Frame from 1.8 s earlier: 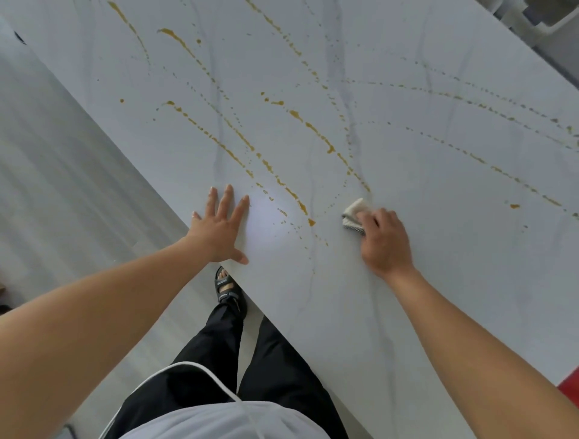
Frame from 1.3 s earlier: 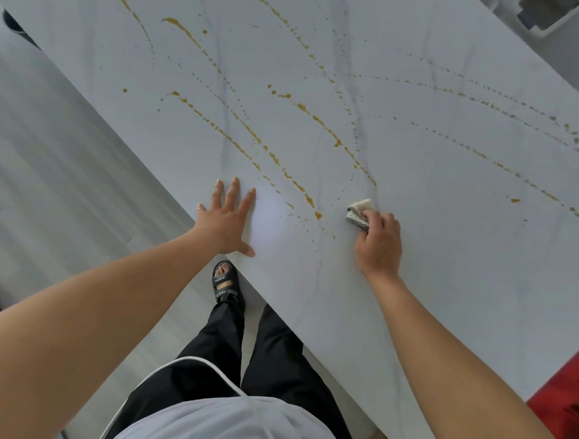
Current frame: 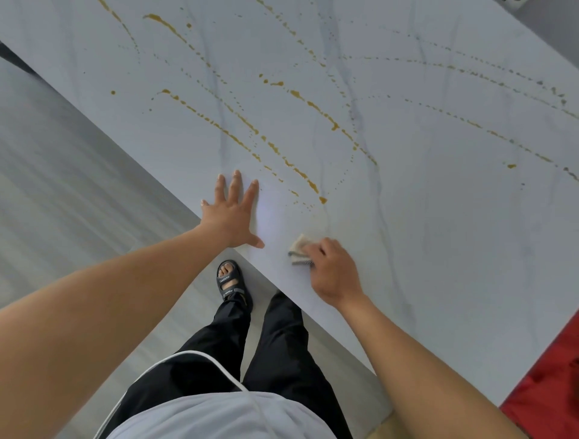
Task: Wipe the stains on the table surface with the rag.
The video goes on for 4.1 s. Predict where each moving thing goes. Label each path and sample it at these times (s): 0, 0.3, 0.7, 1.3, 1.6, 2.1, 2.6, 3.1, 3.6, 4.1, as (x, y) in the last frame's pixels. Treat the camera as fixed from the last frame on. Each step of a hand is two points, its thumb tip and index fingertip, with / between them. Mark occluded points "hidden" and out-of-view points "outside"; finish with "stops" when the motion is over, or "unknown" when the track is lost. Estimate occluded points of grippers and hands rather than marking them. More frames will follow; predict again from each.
cream rag with dark checkered trim: (301, 251) (285, 265) (270, 291) (392, 132) (381, 137) (336, 168) (344, 171) (319, 189) (282, 219) (286, 219)
left hand: (264, 247)/(253, 179) (264, 247)/(253, 179) (265, 246)/(253, 179) (232, 213)/(211, 150) (232, 213)/(212, 150) (230, 211)/(211, 149) (229, 210)/(211, 150) (230, 211)/(211, 151) stops
right hand: (319, 261)/(309, 249) (299, 281)/(289, 266) (271, 287)/(265, 279) (405, 144)/(396, 130) (390, 154)/(387, 140) (351, 180)/(342, 170) (346, 191)/(347, 176) (328, 209)/(328, 195) (300, 233)/(292, 223) (297, 239)/(292, 225)

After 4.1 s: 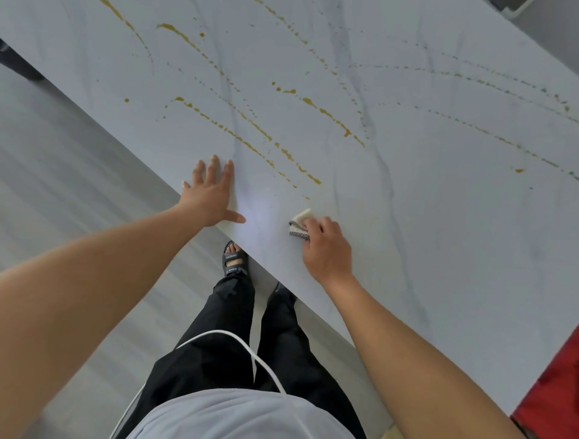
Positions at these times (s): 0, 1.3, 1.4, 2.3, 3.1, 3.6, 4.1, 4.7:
cream rag with dark checkered trim: (300, 224) (392, 138) (390, 123) (332, 148) (319, 163) (283, 192) (280, 195) (259, 215)
left hand: (246, 221)/(226, 160) (231, 212)/(217, 148) stops
right hand: (312, 245)/(306, 230) (395, 138)/(389, 131) (393, 122)/(387, 111) (346, 164)/(339, 151) (328, 179)/(325, 167) (298, 208)/(290, 197) (294, 211)/(287, 198) (269, 233)/(265, 221)

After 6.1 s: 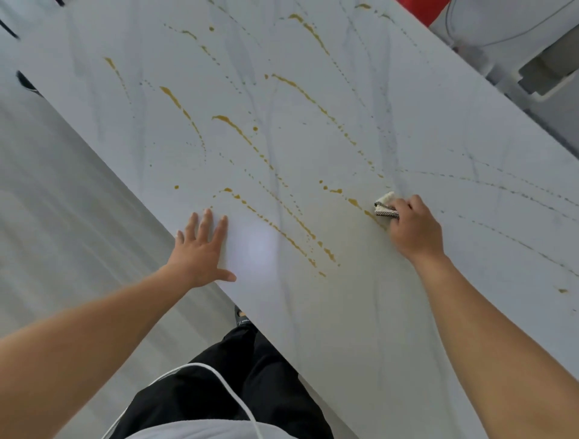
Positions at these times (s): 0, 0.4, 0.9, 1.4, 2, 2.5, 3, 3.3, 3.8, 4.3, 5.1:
cream rag with dark checkered trim: (385, 205) (346, 230) (329, 244) (335, 238) (297, 264) (287, 270) (277, 276) (248, 300) (242, 298) (370, 228) (328, 208)
left hand: (239, 275)/(221, 214) (239, 277)/(222, 212) (237, 277)/(222, 211) (237, 278)/(223, 212) (236, 277)/(223, 212) (236, 278)/(223, 212) (236, 278)/(223, 212) (236, 278)/(223, 212) (211, 247)/(186, 187) (207, 236)/(176, 176) (209, 235)/(177, 175)
right hand: (401, 222)/(394, 208) (359, 244)/(360, 234) (343, 257)/(341, 246) (340, 257)/(340, 245) (309, 279)/(307, 267) (297, 287)/(295, 278) (286, 293)/(286, 283) (255, 316)/(252, 301) (244, 292)/(247, 283) (375, 220)/(378, 215) (335, 220)/(336, 211)

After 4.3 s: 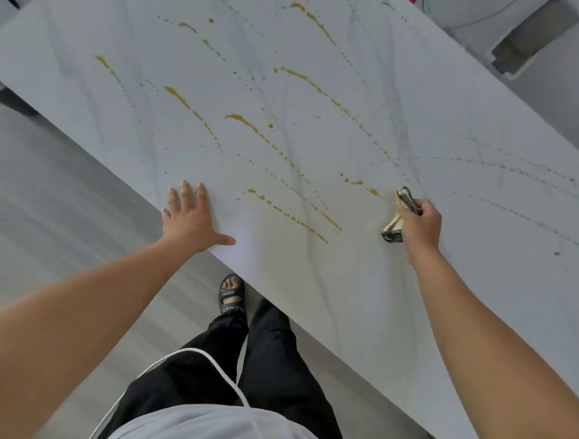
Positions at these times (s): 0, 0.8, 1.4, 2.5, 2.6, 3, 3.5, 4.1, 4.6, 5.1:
cream rag with dark checkered trim: (398, 215) (352, 200) (317, 223) (278, 257) (279, 259) (265, 271) (247, 292) (365, 195) (364, 149) (341, 169)
left hand: (239, 241)/(197, 182) (239, 239)/(197, 181) (237, 239)/(196, 181) (236, 240)/(197, 182) (237, 240)/(197, 182) (237, 240)/(198, 182) (224, 233)/(187, 177) (221, 234)/(183, 167) stops
right hand: (402, 208)/(404, 203) (362, 211)/(359, 202) (330, 235)/(326, 227) (294, 271)/(287, 261) (293, 270)/(288, 262) (276, 285)/(272, 274) (250, 286)/(247, 277) (371, 196)/(367, 189) (373, 162)/(369, 150) (348, 182)/(346, 174)

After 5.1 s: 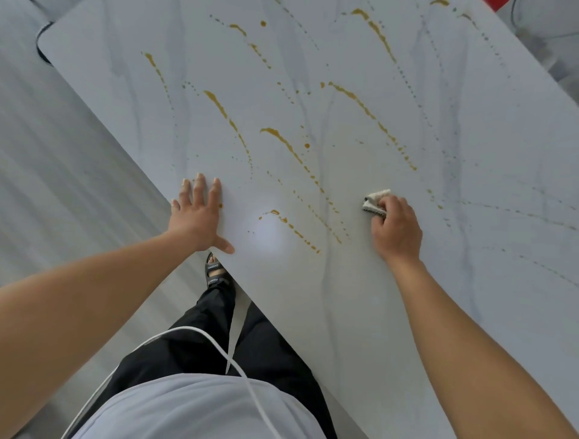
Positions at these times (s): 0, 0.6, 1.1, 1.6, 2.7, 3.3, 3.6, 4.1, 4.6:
cream rag with dark checkered trim: (375, 203) (315, 238) (310, 236) (287, 250) (238, 283) (225, 286) (322, 246) (372, 150) (333, 182)
left hand: (238, 251)/(212, 177) (237, 251)/(211, 177) (236, 251)/(212, 177) (235, 252)/(211, 177) (233, 253)/(212, 179) (199, 221)/(178, 150) (191, 224)/(183, 143) (193, 220)/(185, 145) (193, 220)/(186, 143)
right hand: (380, 219)/(379, 209) (327, 253)/(324, 244) (316, 253)/(315, 242) (292, 267)/(293, 258) (242, 300)/(242, 284) (226, 284)/(227, 275) (327, 241)/(330, 234) (377, 166)/(374, 152) (340, 196)/(340, 188)

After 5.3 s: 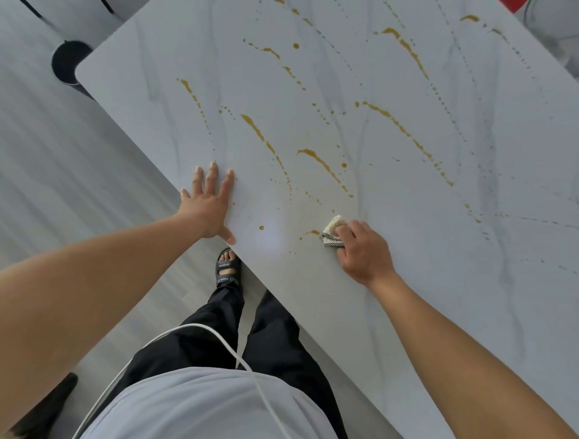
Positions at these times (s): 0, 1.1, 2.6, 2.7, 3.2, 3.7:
cream rag with dark checkered trim: (333, 232) (283, 265) (261, 276) (276, 274) (377, 184) (383, 148)
left hand: (236, 244)/(226, 169) (235, 244)/(226, 170) (210, 217)/(200, 155) (207, 213)/(197, 148) (212, 220)/(202, 150) (214, 220)/(201, 148)
right hand: (345, 245)/(343, 236) (296, 281)/(292, 268) (276, 276)/(278, 269) (289, 274)/(291, 265) (387, 174)/(389, 171) (381, 165)/(391, 151)

